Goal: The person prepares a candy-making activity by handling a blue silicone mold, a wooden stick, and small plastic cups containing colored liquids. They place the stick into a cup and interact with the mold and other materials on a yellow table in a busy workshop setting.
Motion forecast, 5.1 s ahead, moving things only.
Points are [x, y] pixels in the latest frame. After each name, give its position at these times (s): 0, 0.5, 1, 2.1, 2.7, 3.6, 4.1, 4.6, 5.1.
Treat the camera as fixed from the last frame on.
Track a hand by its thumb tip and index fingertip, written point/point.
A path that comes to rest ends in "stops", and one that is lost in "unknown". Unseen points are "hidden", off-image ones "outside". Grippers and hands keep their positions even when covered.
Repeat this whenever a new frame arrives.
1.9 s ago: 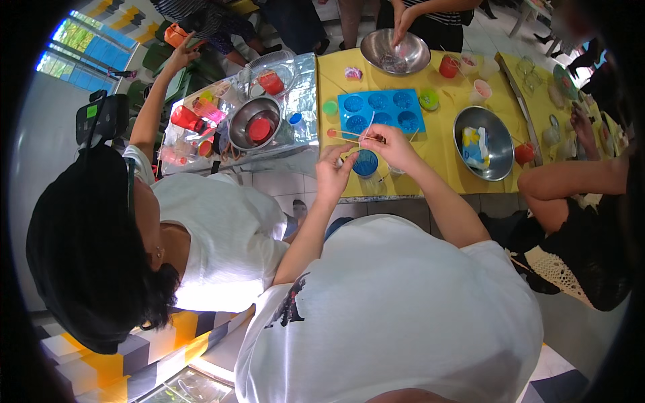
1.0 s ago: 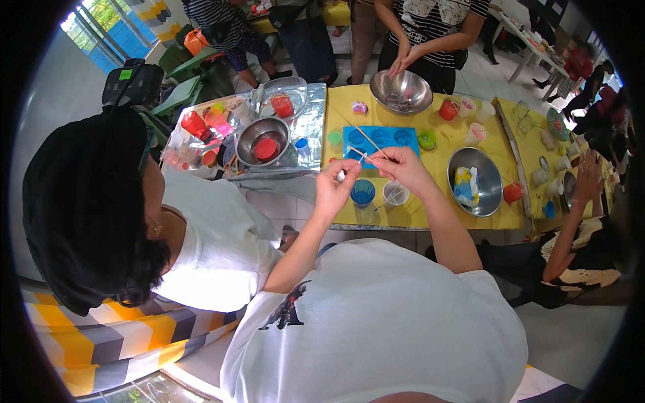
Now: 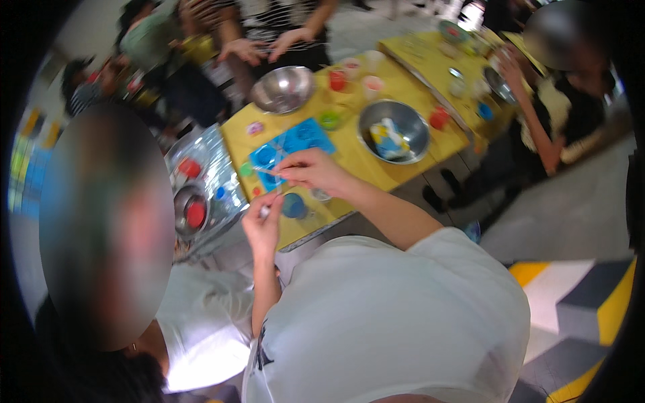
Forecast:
white wick string: [279, 184] [277, 195] [268, 184] [386, 159] [384, 190] [378, 209] [377, 210] [356, 188] [350, 193]
thin wooden stick: [281, 158] [368, 134] [372, 176] hidden hidden hidden hidden hidden hidden
crumpled white tissue: [264, 212] [266, 224] hidden [346, 209] [324, 214] [328, 196] [325, 194] [313, 199] [313, 210]
left hand: [279, 198]/[277, 196] [279, 213]/[278, 211] [274, 211]/[273, 207] [363, 206]/[365, 200] [348, 208]/[344, 203] [355, 185]/[345, 165] [353, 183]/[348, 173] [336, 181]/[333, 180] [333, 191]/[329, 192]
right hand: [282, 174]/[276, 174] [360, 135]/[359, 125] [369, 190]/[368, 173] [396, 152]/[378, 156] [395, 155]/[380, 148] [372, 189]/[363, 189] [373, 194]/[369, 192] [363, 206]/[356, 184] [364, 202]/[360, 193]

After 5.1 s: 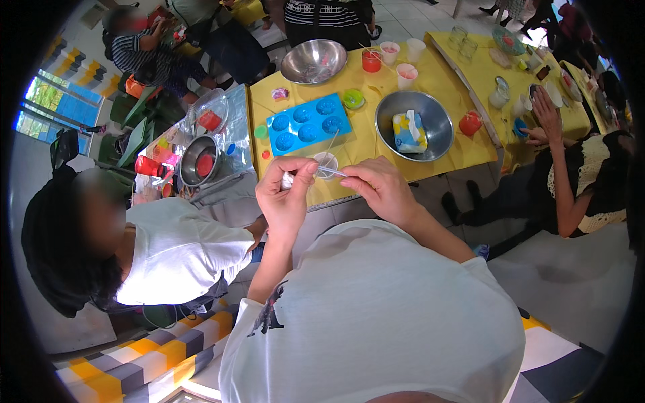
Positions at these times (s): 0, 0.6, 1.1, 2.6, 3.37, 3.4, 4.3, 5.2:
white wick string: [332, 171] [319, 171] [323, 179] [276, 172] [276, 166] [277, 164] [300, 172] [307, 158]
crumpled white tissue: [287, 180] [265, 182] [297, 188] [234, 188] [278, 199] [279, 198] [263, 219] hidden
left hand: [312, 165]/[308, 166] [286, 164]/[283, 167] [321, 174]/[316, 175] [241, 171]/[247, 176] [265, 171]/[278, 174] [268, 172]/[281, 175] [245, 203]/[254, 201] [278, 160]/[273, 151]
right hand: [346, 185]/[345, 174] [352, 185]/[349, 176] [334, 186]/[329, 176] [309, 171]/[309, 173] [273, 167]/[266, 162] [273, 164]/[267, 161] [297, 173]/[299, 168] [313, 160]/[316, 155]

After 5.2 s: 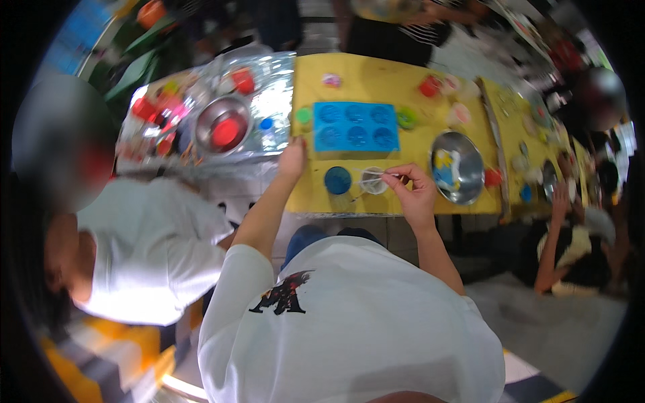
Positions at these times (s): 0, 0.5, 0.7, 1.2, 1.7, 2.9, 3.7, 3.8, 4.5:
white wick string: [377, 175] [424, 197] [457, 207] [476, 244] [466, 202] [353, 210] [389, 200] [389, 203] [385, 215]
small red molded candle: hidden hidden [359, 124] [415, 145] [463, 168] hidden [465, 168] [467, 171] [461, 156]
left hand: [305, 150]/[301, 138] [295, 144]/[295, 140] [345, 128]/[345, 119] [437, 169]/[440, 157] [369, 180]/[367, 163] [363, 205]/[364, 203] [403, 197]/[404, 194] [404, 199]/[405, 196] [397, 214]/[398, 212]
right hand: [384, 180]/[387, 175] [434, 206]/[438, 203] [462, 214]/[466, 211] [482, 251]/[484, 252] [470, 205]/[472, 202] [425, 166]/[426, 163] [488, 172]/[468, 164] [489, 176]/[469, 167] [467, 155]/[460, 153]

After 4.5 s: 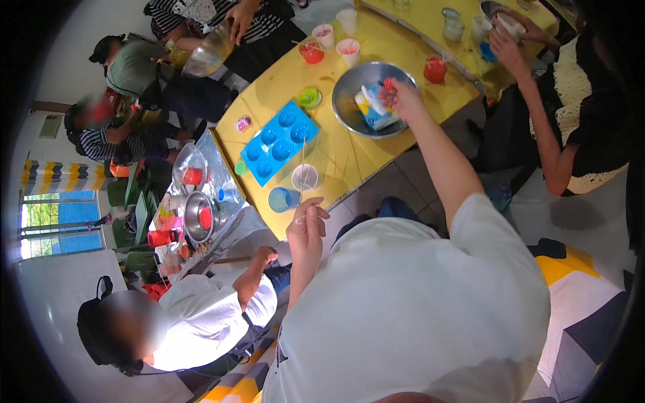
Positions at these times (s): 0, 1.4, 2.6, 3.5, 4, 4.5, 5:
white wick string: [302, 217] [303, 211] [303, 212] [284, 230] [264, 213] [254, 210] [282, 191]
small red molded candle: [389, 85] [479, 56] hidden hidden hidden hidden hidden
left hand: [310, 210]/[320, 203] [309, 207]/[317, 204] [314, 208]/[322, 204] [302, 228]/[311, 236] [265, 229]/[261, 223] [254, 224]/[249, 218] [256, 235]/[240, 228]
right hand: [390, 80]/[382, 84] [486, 68]/[484, 53] [460, 70]/[443, 56] [287, 229]/[284, 228] [268, 194]/[264, 193] [257, 197]/[251, 193] [280, 192]/[279, 189]

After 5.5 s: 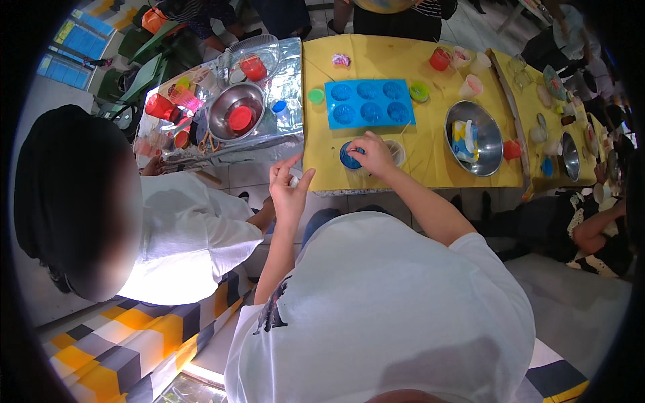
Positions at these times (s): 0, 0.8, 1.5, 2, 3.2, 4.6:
white wick string: [354, 152] [352, 148] [359, 149] [357, 167] [392, 186] [355, 198]
crumpled white tissue: [294, 180] [302, 176] [329, 167] hidden [340, 196] [329, 203]
left hand: [311, 172]/[300, 157] [316, 165]/[313, 158] [346, 163]/[345, 156] [343, 172]/[345, 167] [354, 195]/[359, 191] [347, 199]/[349, 197]
right hand: [350, 154]/[351, 151] [352, 147]/[352, 143] [377, 148]/[374, 139] [371, 172]/[372, 167] [432, 182]/[427, 178] [380, 205]/[379, 197]

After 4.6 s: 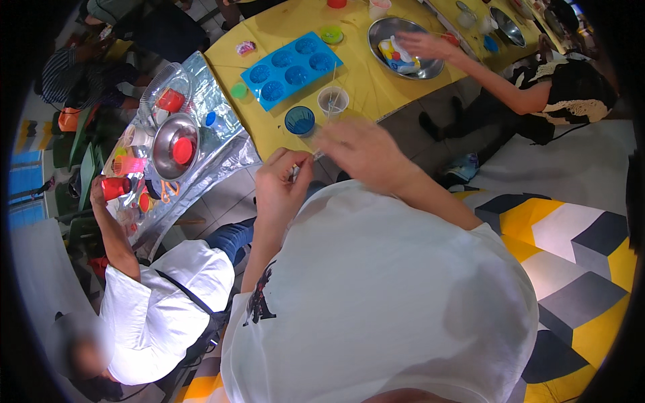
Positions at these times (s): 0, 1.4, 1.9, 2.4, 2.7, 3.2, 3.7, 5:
white wick string: [314, 154] [363, 69] [400, 76] [405, 76] [413, 71] [423, 64] [429, 50] [424, 64]
thin wooden stick: hidden [400, 107] [395, 86] [395, 92] [398, 103] [398, 85] [404, 79] [425, 107]
crumpled white tissue: [293, 173] [345, 108] [385, 102] hidden hidden hidden [398, 94] [392, 92]
left hand: [308, 160]/[308, 157] [357, 92]/[357, 94] [397, 89]/[394, 88] [402, 102]/[401, 96] [406, 114]/[410, 105] [388, 80]/[386, 81] [416, 87]/[413, 91] [412, 86]/[408, 90]
right hand: [341, 148]/[336, 140] [419, 103]/[417, 101] [412, 85]/[401, 82] [410, 80]/[405, 79] [404, 88]/[401, 86] [427, 88]/[425, 84] [419, 65]/[415, 61] [428, 64]/[425, 64]

